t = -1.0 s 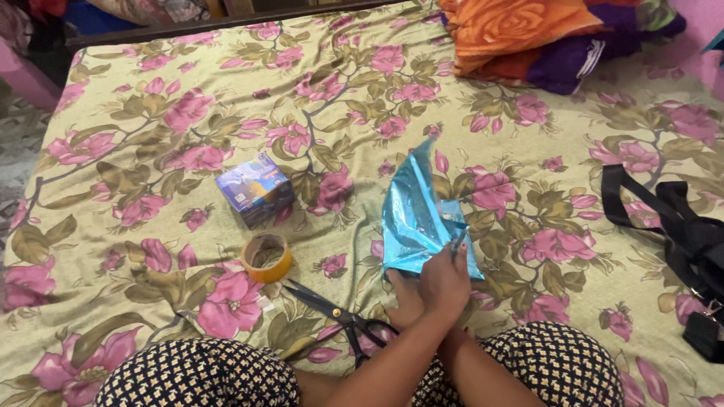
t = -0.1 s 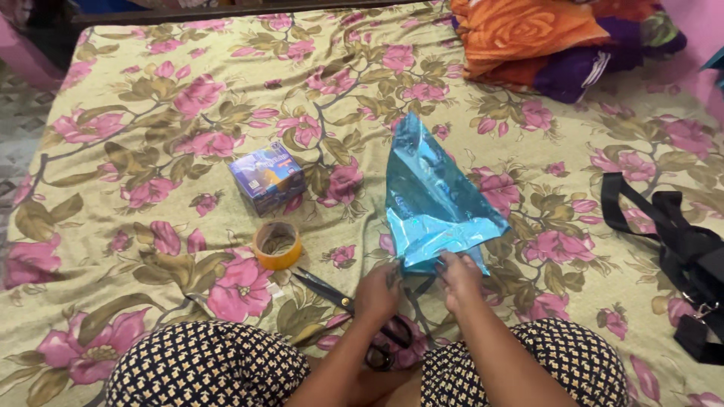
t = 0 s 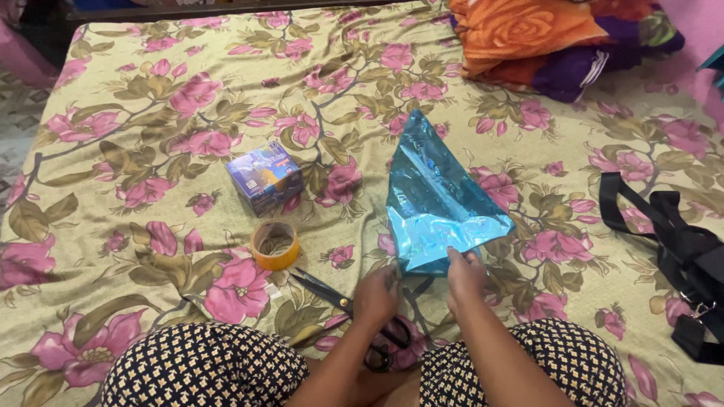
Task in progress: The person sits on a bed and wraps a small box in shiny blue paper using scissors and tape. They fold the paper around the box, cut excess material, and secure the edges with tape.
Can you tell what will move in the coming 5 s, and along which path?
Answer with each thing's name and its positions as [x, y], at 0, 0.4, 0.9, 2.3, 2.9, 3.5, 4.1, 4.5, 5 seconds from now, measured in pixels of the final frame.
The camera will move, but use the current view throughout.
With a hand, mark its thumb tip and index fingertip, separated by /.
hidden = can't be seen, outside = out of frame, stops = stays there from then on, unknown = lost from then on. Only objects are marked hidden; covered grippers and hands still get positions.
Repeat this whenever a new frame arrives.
shiny blue paper-wrapped box: [439, 210] [449, 208] [435, 214] [408, 222] [405, 225] [398, 221] [403, 220] [400, 232] [420, 252]
left hand: [394, 284]/[396, 268] [399, 287]/[403, 270] [376, 260]/[377, 261] [393, 271]/[376, 261] [392, 275]/[373, 262] [388, 278]/[376, 265] [389, 277]/[371, 261] [349, 234]/[308, 201] [407, 259]/[410, 217]
right hand: [449, 249]/[452, 252] [461, 252]/[466, 258] [442, 258]/[449, 257] [450, 263]/[455, 260] [451, 267]/[455, 264] [448, 257]/[445, 257] [471, 233]/[468, 230] [469, 225]/[469, 222] [459, 249]/[457, 243]

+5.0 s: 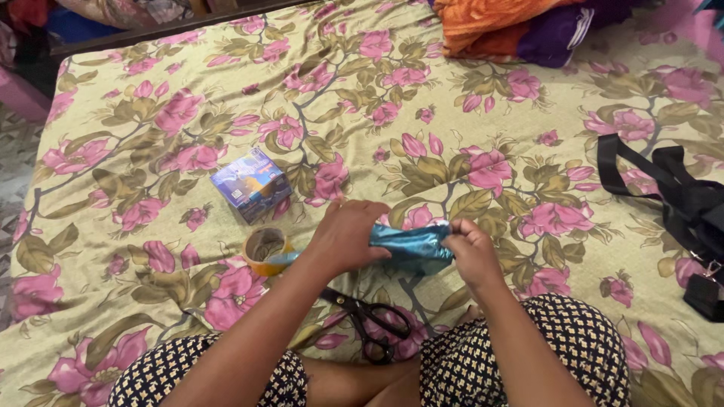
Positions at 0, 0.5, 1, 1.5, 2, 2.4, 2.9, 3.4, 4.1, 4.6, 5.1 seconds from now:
shiny blue paper-wrapped box: [402, 246] [404, 252] [388, 249] [385, 251] [385, 252] [387, 246] [387, 249] [383, 252] [388, 261] stops
left hand: [386, 256]/[385, 213] [391, 262]/[388, 245] [392, 242]/[380, 237] [389, 240]/[383, 241] [427, 238]/[416, 220] [425, 227]/[421, 228] [424, 228]/[417, 233] [423, 233]/[414, 240] [424, 249]/[412, 255] [415, 252]/[413, 257] [416, 250]/[414, 256]
right hand: [443, 238]/[441, 232] [448, 233]/[447, 226] [452, 233]/[448, 228] [448, 223]/[444, 225] [451, 221]/[445, 222] [458, 215]/[447, 217] [445, 222]/[443, 225] [438, 232]/[435, 235] [443, 226]/[442, 232] [428, 279]/[431, 247] [428, 274]/[430, 250]

